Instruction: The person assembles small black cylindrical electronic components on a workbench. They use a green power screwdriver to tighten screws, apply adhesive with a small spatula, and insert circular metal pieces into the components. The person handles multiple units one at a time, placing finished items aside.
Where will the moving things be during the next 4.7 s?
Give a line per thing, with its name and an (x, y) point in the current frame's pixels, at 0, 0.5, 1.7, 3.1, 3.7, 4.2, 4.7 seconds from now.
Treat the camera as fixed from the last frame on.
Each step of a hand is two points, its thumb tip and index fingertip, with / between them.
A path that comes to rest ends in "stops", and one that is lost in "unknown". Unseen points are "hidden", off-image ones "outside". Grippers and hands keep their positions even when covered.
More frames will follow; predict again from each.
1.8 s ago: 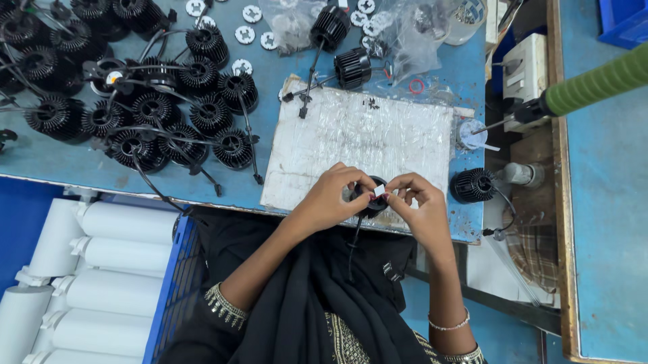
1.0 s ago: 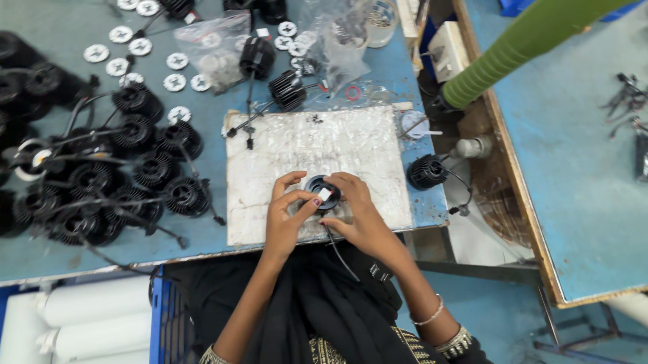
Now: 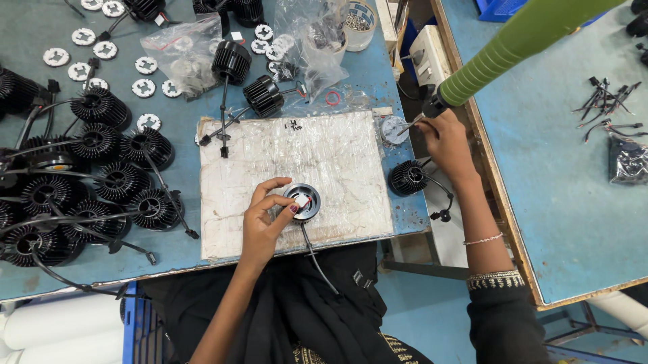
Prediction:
small thin white spatula: (407, 126) (404, 122) (422, 132) (443, 175) (337, 206) (317, 213) (310, 218)
right hand: (419, 125)/(421, 118) (419, 128)/(414, 122) (437, 128)/(436, 127) (456, 176)/(450, 171) (357, 212)/(354, 205) (333, 222)/(333, 216) (327, 233)/(321, 224)

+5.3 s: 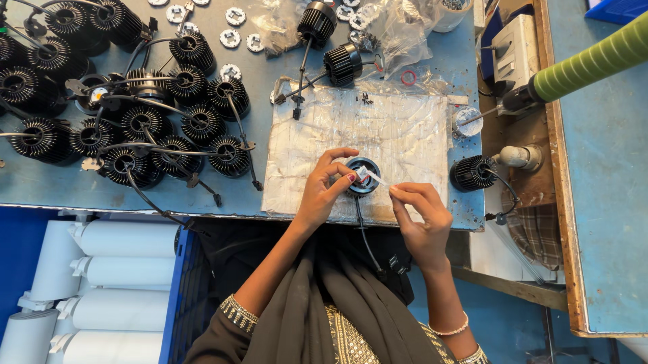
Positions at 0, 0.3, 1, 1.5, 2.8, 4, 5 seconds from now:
right hand: (392, 197)/(393, 188) (385, 197)/(383, 187) (391, 194)/(390, 187) (394, 196)/(392, 188) (397, 187)/(399, 180) (388, 193)/(390, 186) (398, 182)/(399, 177)

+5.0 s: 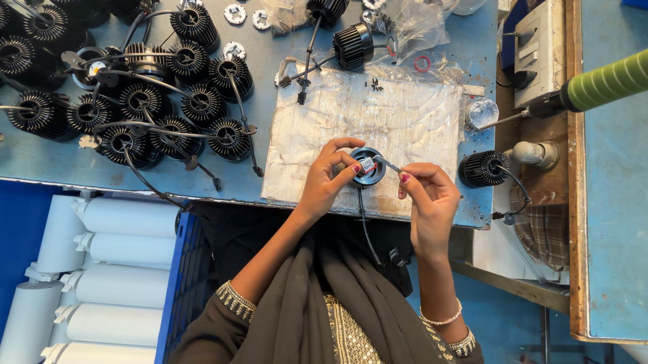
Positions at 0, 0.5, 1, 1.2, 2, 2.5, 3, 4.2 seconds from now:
small thin white spatula: (390, 166) (493, 159) (493, 120) (488, 121) (496, 127) stops
right hand: (404, 177)/(406, 172) (512, 179)/(513, 173) (511, 125)/(512, 121) (506, 125)/(507, 119) (384, 171)/(376, 161) (375, 178)/(370, 168) stops

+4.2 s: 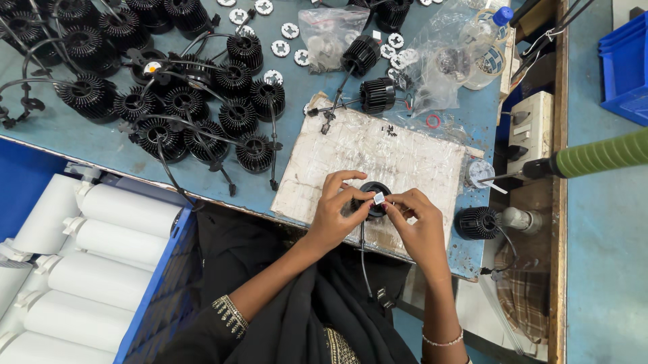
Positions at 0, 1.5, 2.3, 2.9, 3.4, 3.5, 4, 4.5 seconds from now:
left hand: (370, 205)/(370, 196) (367, 199)/(369, 191) (388, 224)/(378, 197) (390, 224)/(378, 199) (389, 225)/(377, 197) (389, 226)/(377, 198) (387, 229)/(377, 198) (386, 217)/(375, 194)
right hand: (385, 206)/(387, 198) (391, 196)/(389, 199) (387, 200)/(398, 207) outside unknown

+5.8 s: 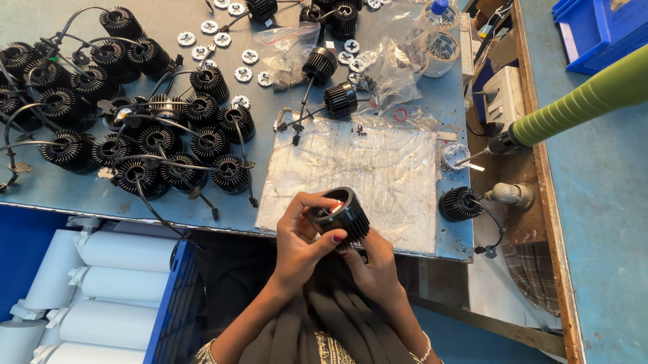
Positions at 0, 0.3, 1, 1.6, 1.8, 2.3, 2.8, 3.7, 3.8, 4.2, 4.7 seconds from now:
black finned cylindrical LED housing with cable: (341, 215) (342, 224) (361, 236) (362, 225) (354, 218) stops
left hand: (344, 235)/(334, 204) (349, 250)/(334, 215) (377, 267)/(356, 229) (373, 245)/(357, 222) (369, 237)/(353, 215) (358, 243)/(347, 215) (353, 243)/(341, 217) (349, 244)/(346, 217) (348, 243)/(345, 218) (348, 242)/(340, 217) (345, 244)/(340, 220)
right hand: (341, 247)/(343, 227) (349, 255)/(346, 241) (362, 255)/(359, 242) (380, 240)/(378, 221) (377, 233)/(375, 217) (364, 239)/(360, 222) (361, 241)/(358, 222) (357, 239)/(355, 222) stops

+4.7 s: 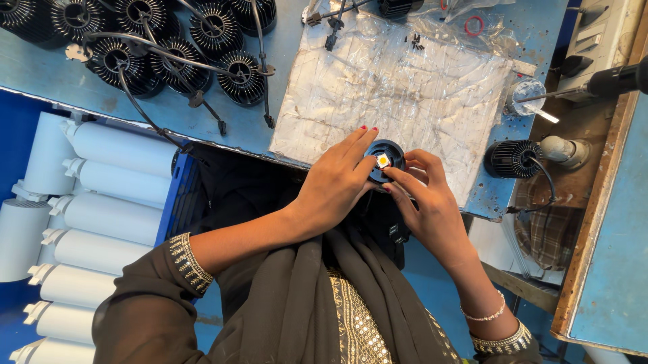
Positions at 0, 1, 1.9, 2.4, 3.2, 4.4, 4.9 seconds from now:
black finned cylindrical LED housing with cable: (384, 162) (382, 160) (382, 159) (380, 160) (384, 164) (379, 166) (376, 174)
small round white holder disc with dark rim: hidden hidden hidden hidden hidden outside (415, 135)
left hand: (370, 188)/(371, 161) (366, 186)/(373, 159) (359, 170)/(368, 150) (360, 180)/(374, 155) (377, 192)/(389, 136) (374, 194)/(385, 138) (367, 200)/(383, 147)
right hand: (386, 189)/(387, 171) (389, 187)/(393, 165) (386, 190)/(391, 168) (385, 189)/(389, 166) (416, 81)/(415, 72) outside (424, 132)/(426, 118)

